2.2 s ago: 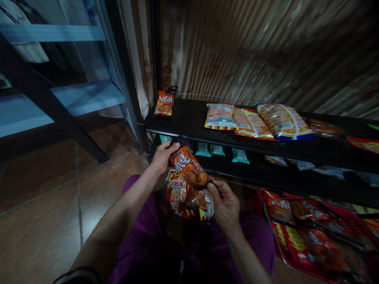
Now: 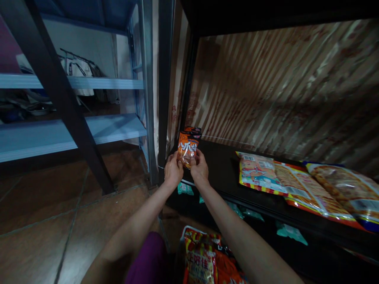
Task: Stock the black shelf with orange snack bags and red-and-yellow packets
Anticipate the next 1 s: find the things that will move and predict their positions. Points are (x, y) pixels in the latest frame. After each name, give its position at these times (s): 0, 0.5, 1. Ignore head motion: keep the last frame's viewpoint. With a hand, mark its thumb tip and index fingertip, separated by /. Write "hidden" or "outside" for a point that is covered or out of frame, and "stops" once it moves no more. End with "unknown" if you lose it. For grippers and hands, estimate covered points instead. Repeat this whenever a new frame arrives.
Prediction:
left hand: (179, 162)/(179, 151) (189, 157)/(177, 147) (189, 148)/(177, 141)

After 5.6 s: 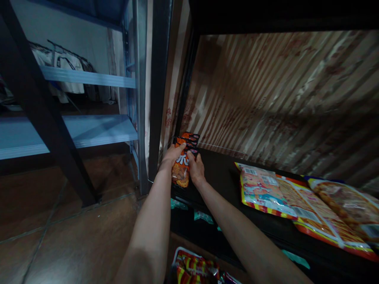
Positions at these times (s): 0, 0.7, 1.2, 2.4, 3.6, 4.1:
left hand: (185, 143)/(181, 147) (187, 153)/(178, 145) (189, 163)/(176, 151) outside outside outside
right hand: (189, 151)/(189, 154) (189, 151)/(190, 155) (193, 152)/(198, 150) outside outside outside

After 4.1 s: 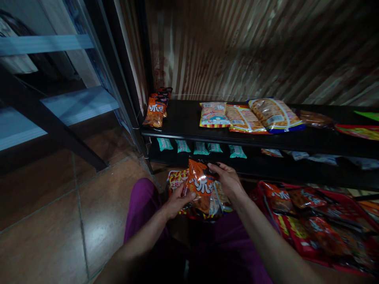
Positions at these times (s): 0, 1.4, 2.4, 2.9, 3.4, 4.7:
orange snack bag: (201, 187) (203, 181) (198, 165) (198, 164) (199, 165) (195, 172)
left hand: (196, 195)/(196, 182) (192, 156)/(192, 160) (183, 144)/(185, 149) (182, 144)/(184, 149) (183, 144)/(183, 148) (187, 145)/(185, 145)
right hand: (208, 164)/(211, 166) (201, 150)/(206, 155) (200, 187)/(205, 189) (202, 186)/(210, 192) (203, 186)/(210, 184) (201, 196)/(207, 195)

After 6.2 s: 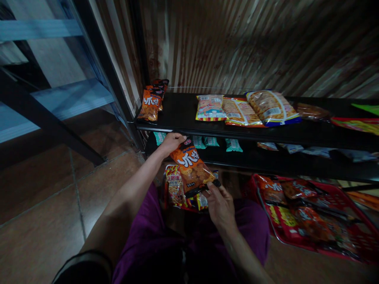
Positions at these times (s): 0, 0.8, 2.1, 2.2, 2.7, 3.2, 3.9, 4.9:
orange snack bag: (192, 166) (194, 167) (191, 175) (191, 175) (195, 173) (192, 166) (196, 164) (190, 155)
left hand: (187, 137)/(183, 144) (184, 140)/(180, 141) (190, 153)/(190, 154) (189, 153)/(188, 155) (190, 149)/(188, 152) (182, 141)/(178, 144) (195, 156)/(192, 154) (187, 152)/(183, 148)
right hand: (208, 182)/(209, 183) (209, 180)/(213, 173) (204, 150)/(204, 152) (202, 149)/(205, 153) (202, 144)/(207, 150) (202, 158)/(198, 156) (202, 158)/(203, 155) (196, 171)/(199, 169)

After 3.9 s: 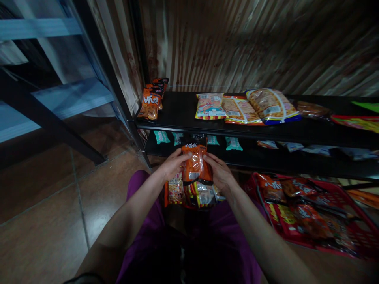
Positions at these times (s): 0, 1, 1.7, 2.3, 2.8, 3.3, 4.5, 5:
orange snack bag: (195, 162) (189, 153) (191, 154) (190, 152) (188, 150) (203, 153) (193, 152) (189, 141)
left hand: (195, 154)/(192, 152) (187, 150)/(183, 146) (185, 150)/(182, 146) (186, 150)/(182, 144) (190, 152)/(182, 142) (193, 154)/(191, 145) (190, 153)/(187, 149) (185, 138)/(182, 133)
right hand: (202, 156)/(203, 154) (195, 169)/(199, 167) (199, 171)/(205, 167) (204, 168)/(207, 156) (184, 176)/(192, 154) (203, 169)/(214, 153) (202, 166)/(202, 162) (193, 155)/(196, 151)

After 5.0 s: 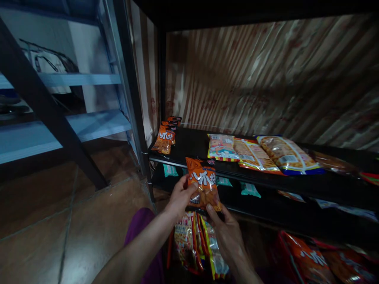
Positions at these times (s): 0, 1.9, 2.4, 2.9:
orange snack bag: (203, 185) (191, 128) stops
left hand: (200, 182)/(195, 174) (190, 134)/(187, 129) (189, 135)/(186, 129) (187, 136)/(185, 130)

